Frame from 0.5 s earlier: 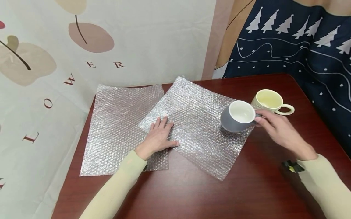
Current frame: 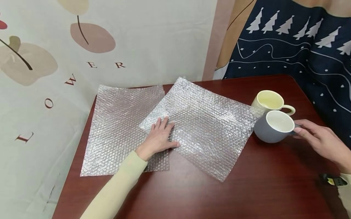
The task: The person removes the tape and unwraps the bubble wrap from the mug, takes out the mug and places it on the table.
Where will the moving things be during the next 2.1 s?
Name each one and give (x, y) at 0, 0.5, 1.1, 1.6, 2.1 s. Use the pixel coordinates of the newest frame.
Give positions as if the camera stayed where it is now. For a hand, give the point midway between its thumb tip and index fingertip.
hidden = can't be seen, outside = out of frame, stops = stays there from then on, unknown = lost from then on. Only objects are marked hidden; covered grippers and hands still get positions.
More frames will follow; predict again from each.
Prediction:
gray mug with white interior: (274, 127) (281, 130) stops
right hand: (288, 127) (294, 129) (296, 126) (258, 119) (223, 103)

